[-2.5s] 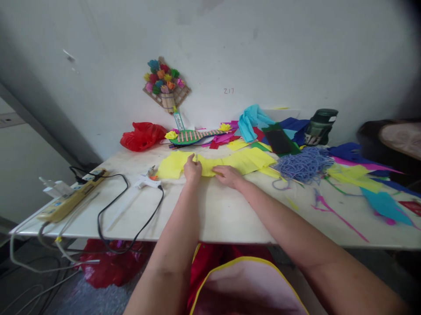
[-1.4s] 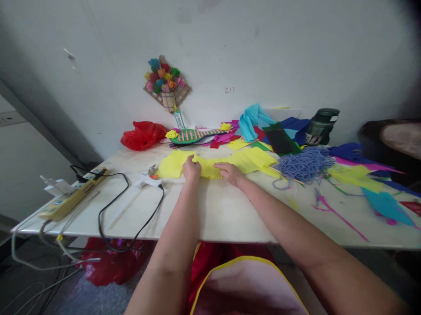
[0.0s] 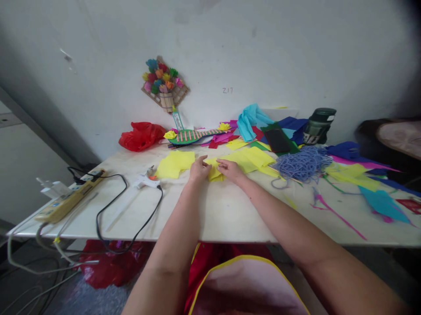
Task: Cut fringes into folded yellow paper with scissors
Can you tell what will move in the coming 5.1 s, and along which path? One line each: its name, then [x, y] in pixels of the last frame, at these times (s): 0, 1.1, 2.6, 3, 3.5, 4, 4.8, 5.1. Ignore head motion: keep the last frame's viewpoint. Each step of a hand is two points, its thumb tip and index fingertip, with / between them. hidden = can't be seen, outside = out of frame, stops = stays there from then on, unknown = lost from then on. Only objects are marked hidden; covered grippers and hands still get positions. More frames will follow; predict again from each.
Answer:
small yellow paper piece: hidden hidden hidden hidden hidden hidden [217, 166] [217, 153]
left hand: [210, 166]/[207, 156] [211, 169]/[207, 170] [205, 170]/[206, 169] [205, 170]/[206, 169] [206, 171]/[206, 169] [207, 171]/[206, 169] [207, 156]/[207, 163] [212, 155]/[215, 160]
right hand: [218, 168]/[215, 161] [222, 166]/[218, 159] [220, 169]/[216, 161] [222, 170]/[216, 161] [220, 168]/[216, 160] [219, 168]/[216, 160] [231, 151]/[227, 147] [222, 158]/[218, 154]

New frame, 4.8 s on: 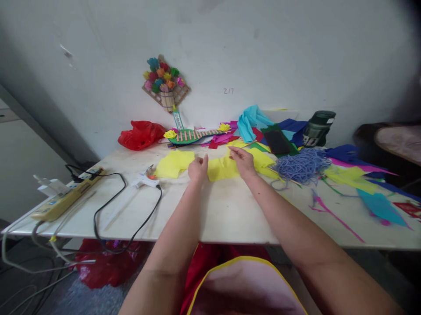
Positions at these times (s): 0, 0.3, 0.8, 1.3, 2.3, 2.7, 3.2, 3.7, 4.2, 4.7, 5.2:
long yellow paper strip: [230, 166] [232, 169] [232, 169] [232, 168] [233, 165] [232, 165] [231, 166] [235, 163] [234, 161] stops
small yellow paper piece: [217, 166] [218, 154] [212, 153] [189, 157] [186, 162] stops
black-handled scissors: hidden hidden hidden hidden hidden hidden hidden hidden [241, 171] [239, 169] [243, 181]
left hand: [207, 156]/[207, 163] [212, 155]/[215, 160] [212, 157]/[211, 160] [188, 158]/[189, 160] [208, 166]/[206, 167] [203, 164]/[201, 164] [204, 165]/[202, 164] [233, 174]/[227, 165] [232, 172]/[228, 165] [232, 169]/[226, 162] [227, 165]/[225, 160]
right hand: [231, 152]/[228, 147] [222, 158]/[218, 155] [216, 164]/[212, 159] [230, 163]/[225, 159] [222, 170]/[220, 161] [220, 171]/[221, 163] [226, 163]/[225, 157] [245, 175]/[246, 179] [248, 164]/[244, 159] [241, 173]/[243, 175] [240, 179]/[246, 179]

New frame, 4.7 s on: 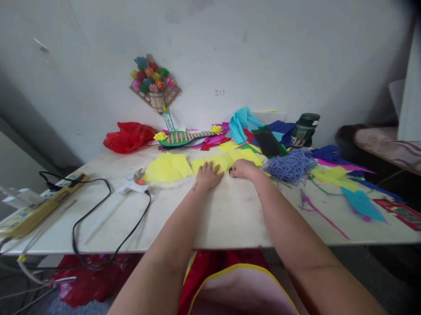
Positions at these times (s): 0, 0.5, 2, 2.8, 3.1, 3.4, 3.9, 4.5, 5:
black-handled scissors: [231, 171] [235, 183] [233, 191] stops
left hand: [224, 172]/[219, 165] [220, 168]/[218, 163] [196, 164]/[195, 155] [194, 163]/[194, 155] [194, 164]/[194, 156] [193, 164]/[193, 156] stops
right hand: [233, 176]/[235, 177] [232, 182]/[238, 182] [252, 155]/[254, 153] [240, 161]/[252, 160] [236, 162]/[243, 158] [232, 169]/[235, 164] [239, 167]/[239, 164] [237, 163]/[240, 163] [242, 165]/[241, 165]

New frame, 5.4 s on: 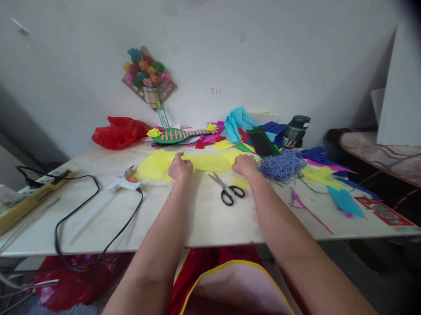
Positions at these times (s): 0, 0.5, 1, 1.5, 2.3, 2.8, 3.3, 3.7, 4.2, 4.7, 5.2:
left hand: [184, 162]/[183, 154] [187, 161]/[185, 154] [187, 161]/[185, 154] [186, 161]/[184, 154] [188, 162]/[190, 157] [191, 163]/[193, 164] [192, 169]/[194, 162] stops
right hand: [236, 165]/[237, 164] [237, 164]/[244, 162] [239, 165]/[246, 164] [240, 158]/[243, 159] [236, 155]/[239, 154] [239, 154]/[241, 154] [244, 153]/[246, 153] [240, 154]/[242, 154] [235, 156]/[237, 156] unknown

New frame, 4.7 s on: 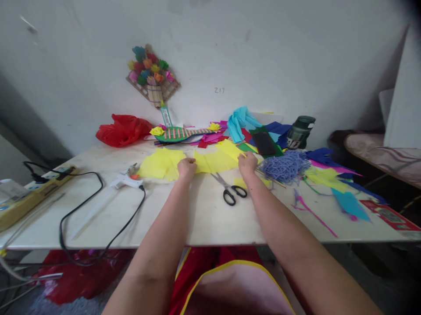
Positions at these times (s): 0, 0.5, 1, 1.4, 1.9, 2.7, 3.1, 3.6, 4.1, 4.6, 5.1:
left hand: [194, 167]/[194, 160] [194, 167]/[194, 160] [193, 167]/[194, 160] [194, 166]/[194, 160] [193, 167]/[194, 160] [191, 162]/[192, 156] [199, 161]/[201, 155] [205, 158]/[205, 153] [205, 165]/[205, 160] stops

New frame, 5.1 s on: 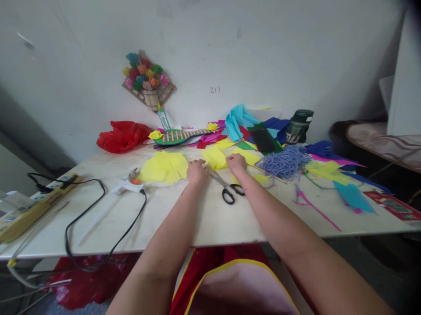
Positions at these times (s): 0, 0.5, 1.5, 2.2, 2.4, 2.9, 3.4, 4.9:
long yellow paper strip: [215, 157] [217, 158] [217, 158] [215, 154] [212, 150] [204, 149] [211, 157] [208, 154]
left hand: [206, 167]/[205, 162] [211, 168]/[215, 161] [220, 169]/[220, 167] [211, 161]/[210, 160] [205, 155]/[197, 154] [205, 159]/[204, 155] [210, 165]/[206, 159] [207, 158]/[208, 160]
right hand: [229, 158]/[227, 160] [231, 160]/[230, 160] [233, 161]/[233, 161] [224, 159]/[226, 161] [222, 156]/[223, 156] [216, 159]/[218, 155] [217, 162]/[215, 157] [213, 162]/[214, 163]

